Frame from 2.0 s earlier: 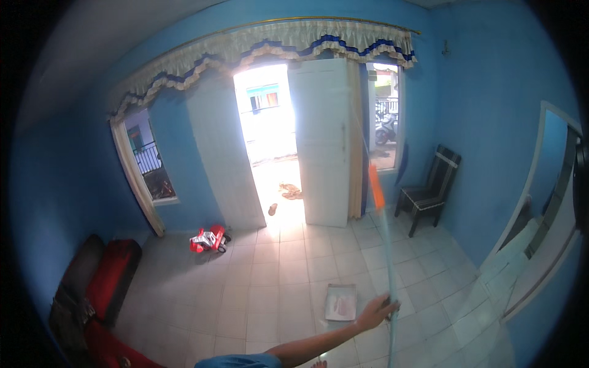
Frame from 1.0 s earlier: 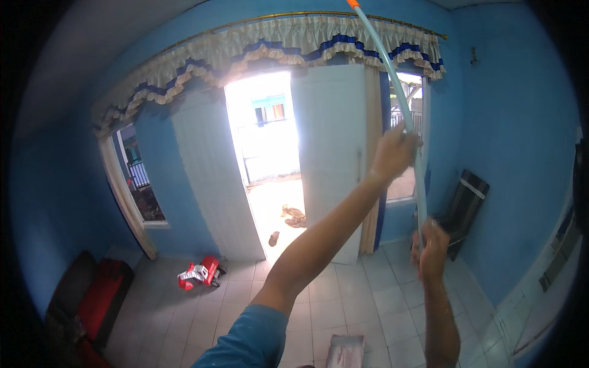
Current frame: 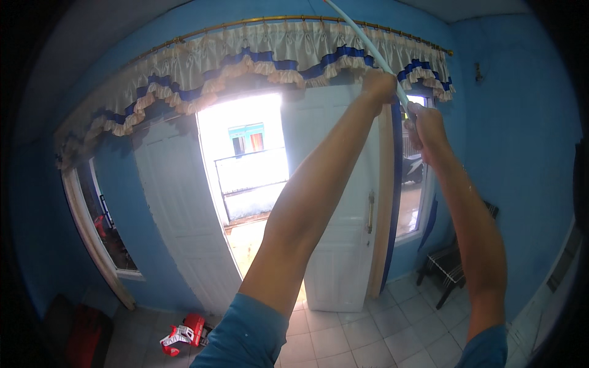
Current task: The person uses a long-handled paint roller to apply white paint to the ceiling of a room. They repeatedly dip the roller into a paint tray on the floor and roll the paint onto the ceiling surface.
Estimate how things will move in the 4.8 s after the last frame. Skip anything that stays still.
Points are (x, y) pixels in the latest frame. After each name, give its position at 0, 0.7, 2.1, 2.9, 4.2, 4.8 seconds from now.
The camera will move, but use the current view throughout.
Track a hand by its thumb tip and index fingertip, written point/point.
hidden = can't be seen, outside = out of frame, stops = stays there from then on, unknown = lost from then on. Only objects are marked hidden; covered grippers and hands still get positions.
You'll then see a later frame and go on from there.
long-handled paint roller with orange grip: (368, 44) (469, 10) hidden hidden hidden hidden
left hand: (396, 80)/(395, 80) (488, 36)/(485, 40) unknown
right hand: (411, 104)/(410, 117) (524, 99)/(518, 108) unknown

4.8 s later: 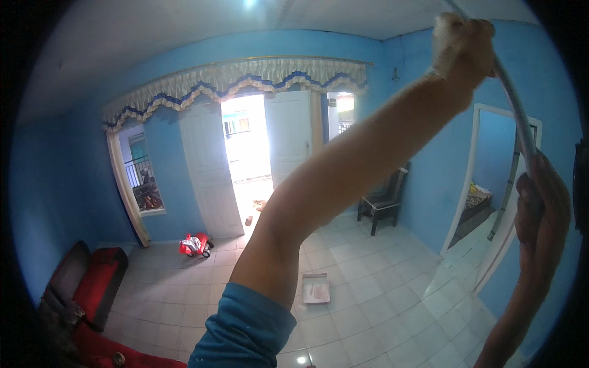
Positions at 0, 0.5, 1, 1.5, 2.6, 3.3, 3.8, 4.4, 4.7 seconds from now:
long-handled paint roller with orange grip: (469, 23) (345, 31) (383, 23) outside outside (332, 89) (342, 270) (333, 317) (327, 315)
left hand: (487, 31)/(484, 38) (366, 33)/(368, 37) (384, 8)/(388, 14) outside outside (334, 68)/(342, 75) (345, 275)/(348, 276) (341, 338)/(343, 339) (335, 334)/(336, 336)
right hand: (527, 186)/(526, 163) (368, 64)/(371, 75) (432, 111)/(431, 100) (471, 132)/(457, 131) (510, 202)/(516, 171) (365, 179)/(366, 181) outside outside (345, 361)/outside

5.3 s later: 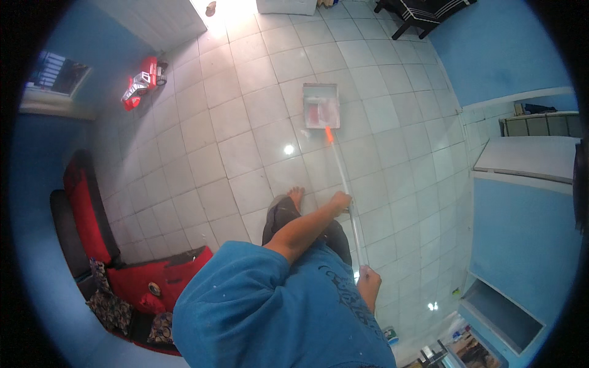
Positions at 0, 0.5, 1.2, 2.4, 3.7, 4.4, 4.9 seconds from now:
long-handled paint roller with orange grip: (341, 172) (338, 176) (337, 183) (364, 222) hidden hidden hidden
left hand: (349, 195)/(351, 198) (349, 199)/(350, 204) (345, 200)/(346, 202) (368, 221)/(366, 221) unknown
right hand: (364, 267)/(361, 272) (360, 272)/(359, 274) (359, 283)/(359, 283) (365, 307)/(365, 305) unknown

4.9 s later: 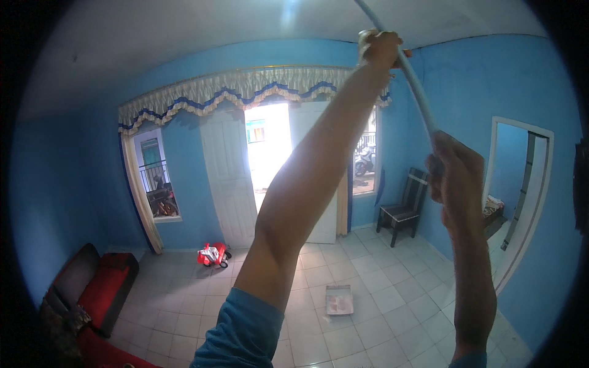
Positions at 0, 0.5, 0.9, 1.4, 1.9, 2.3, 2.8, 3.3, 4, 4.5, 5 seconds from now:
long-handled paint roller with orange grip: (380, 28) (403, 12) (382, 17) (397, 19) (365, 23) (392, 30) (458, 32) (418, 24) (409, 5) outside outside
left hand: (397, 37)/(392, 35) (435, 42)/(430, 40) (397, 28)/(398, 30) (412, 40)/(410, 39) (379, 32)/(379, 36) (407, 43)/(411, 48) (492, 78)/(483, 73) (434, 38)/(434, 43) (426, 23)/(426, 31) (435, 23)/(434, 33) (467, 32)/(455, 35)
right hand: (438, 136)/(427, 143) (486, 172)/(471, 176) (447, 153)/(432, 161) (456, 189)/(433, 199) (419, 130)/(410, 131) (447, 121)/(437, 131) (521, 199)/(520, 183) (478, 131)/(468, 128) (480, 143)/(460, 135) (493, 200)/(467, 178) (515, 239)/(496, 203)

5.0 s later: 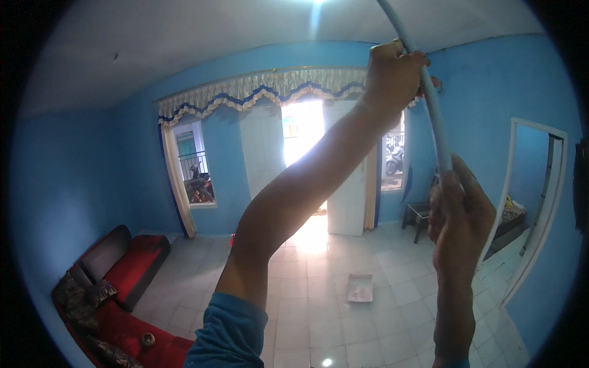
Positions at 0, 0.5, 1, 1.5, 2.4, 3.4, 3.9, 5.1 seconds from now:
long-handled paint roller with orange grip: (405, 40) (398, 24) (432, 14) (488, 33) (470, 27) (521, 52) (495, 35) (536, 84)
left hand: (424, 57)/(422, 57) (420, 40)/(420, 42) (448, 29)/(447, 33) (494, 55)/(487, 53) (479, 46)/(478, 48) (528, 69)/(521, 65) (497, 44)/(491, 47) (531, 60)/(525, 64)
right hand: (449, 171)/(443, 157) (450, 124)/(453, 119) (491, 135)/(488, 126) (535, 185)/(525, 168) (511, 123)/(503, 116) (558, 157)/(551, 145) (535, 114)/(528, 105) (561, 153)/(557, 140)

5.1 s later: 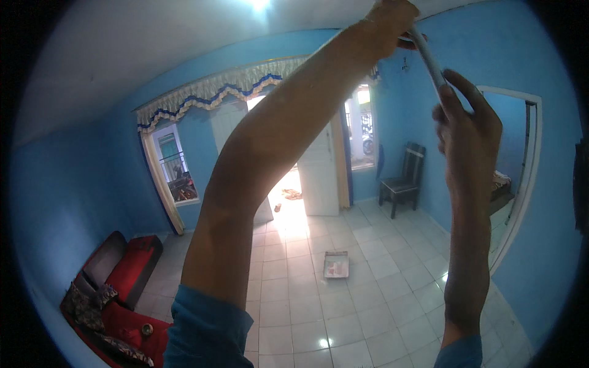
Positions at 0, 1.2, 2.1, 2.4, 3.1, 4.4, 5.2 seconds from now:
long-handled paint roller with orange grip: (412, 29) (372, 57) (378, 277) (368, 283) (351, 278) (342, 268) (342, 285)
left hand: (416, 8)/(417, 15) (376, 51)/(381, 56) (374, 282)/(375, 280) (317, 295)/(315, 298) (273, 305)/(275, 309) (259, 301)/(260, 305) (266, 297)/(267, 300)
right hand: (443, 92)/(447, 81) (389, 113)/(395, 108) (387, 305)/(387, 310) (378, 298)/(379, 302) (358, 283)/(359, 285) (343, 271)/(345, 272) (344, 294)/(346, 294)

